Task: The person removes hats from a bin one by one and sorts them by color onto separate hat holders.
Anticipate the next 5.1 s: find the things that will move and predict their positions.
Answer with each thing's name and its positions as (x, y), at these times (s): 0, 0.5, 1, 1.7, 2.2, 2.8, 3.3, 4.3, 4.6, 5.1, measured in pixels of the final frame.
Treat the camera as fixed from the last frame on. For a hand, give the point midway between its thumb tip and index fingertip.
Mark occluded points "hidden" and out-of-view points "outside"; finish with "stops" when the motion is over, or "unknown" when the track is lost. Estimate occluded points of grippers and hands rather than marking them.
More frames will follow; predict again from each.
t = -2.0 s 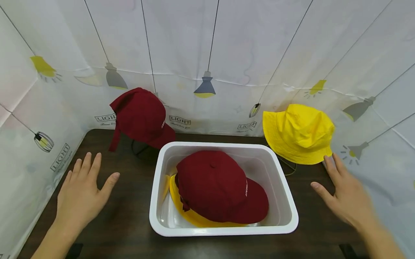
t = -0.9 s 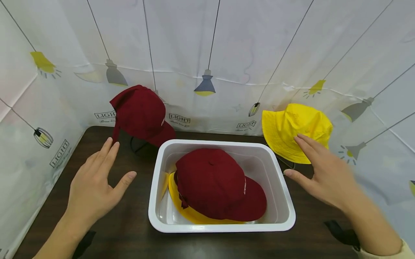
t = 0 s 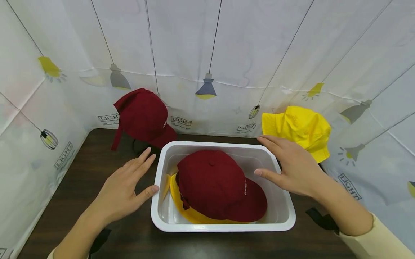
left hand: (163, 170) (170, 173) stops
right hand: (261, 155) (245, 156) (235, 157) (225, 160) (219, 167) (217, 172) (218, 174) (224, 168) (226, 166) (229, 161)

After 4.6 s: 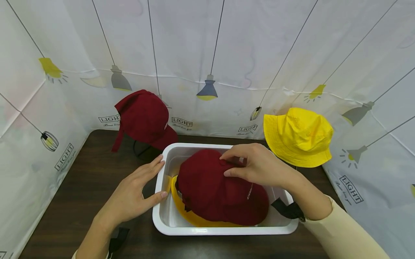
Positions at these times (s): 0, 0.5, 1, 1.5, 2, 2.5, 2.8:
dark red baseball cap: (219, 186) (219, 181) (219, 178) (219, 162) (217, 147) (212, 130) (205, 122)
right hand: (227, 168) (231, 163) (234, 159) (239, 147) (238, 129) (229, 110) (221, 101)

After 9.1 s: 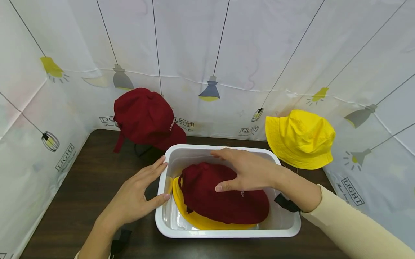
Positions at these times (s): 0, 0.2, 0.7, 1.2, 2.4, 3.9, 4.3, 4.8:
right hand: (217, 169) (218, 171) (219, 177) (219, 180) (219, 182) (225, 176) (227, 175) (232, 170)

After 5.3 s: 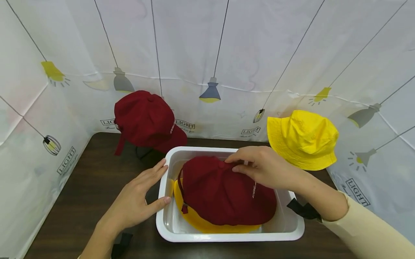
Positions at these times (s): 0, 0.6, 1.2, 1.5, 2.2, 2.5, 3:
dark red baseball cap: (224, 191) (224, 184) (222, 167) (218, 158) (209, 138) (205, 129) (194, 116)
right hand: (235, 167) (241, 159) (242, 143) (241, 134) (232, 113) (226, 103) (214, 90)

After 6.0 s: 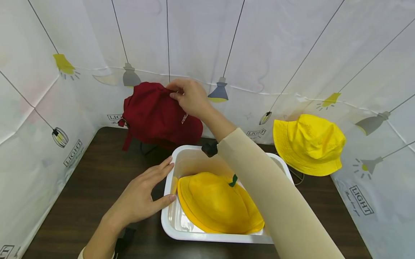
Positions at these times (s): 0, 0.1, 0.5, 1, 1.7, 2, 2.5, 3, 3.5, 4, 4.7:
right hand: (175, 92) (175, 92) (175, 97) (177, 101) (198, 100) (212, 101) (226, 113) (240, 125) (238, 149) (238, 171) (232, 182)

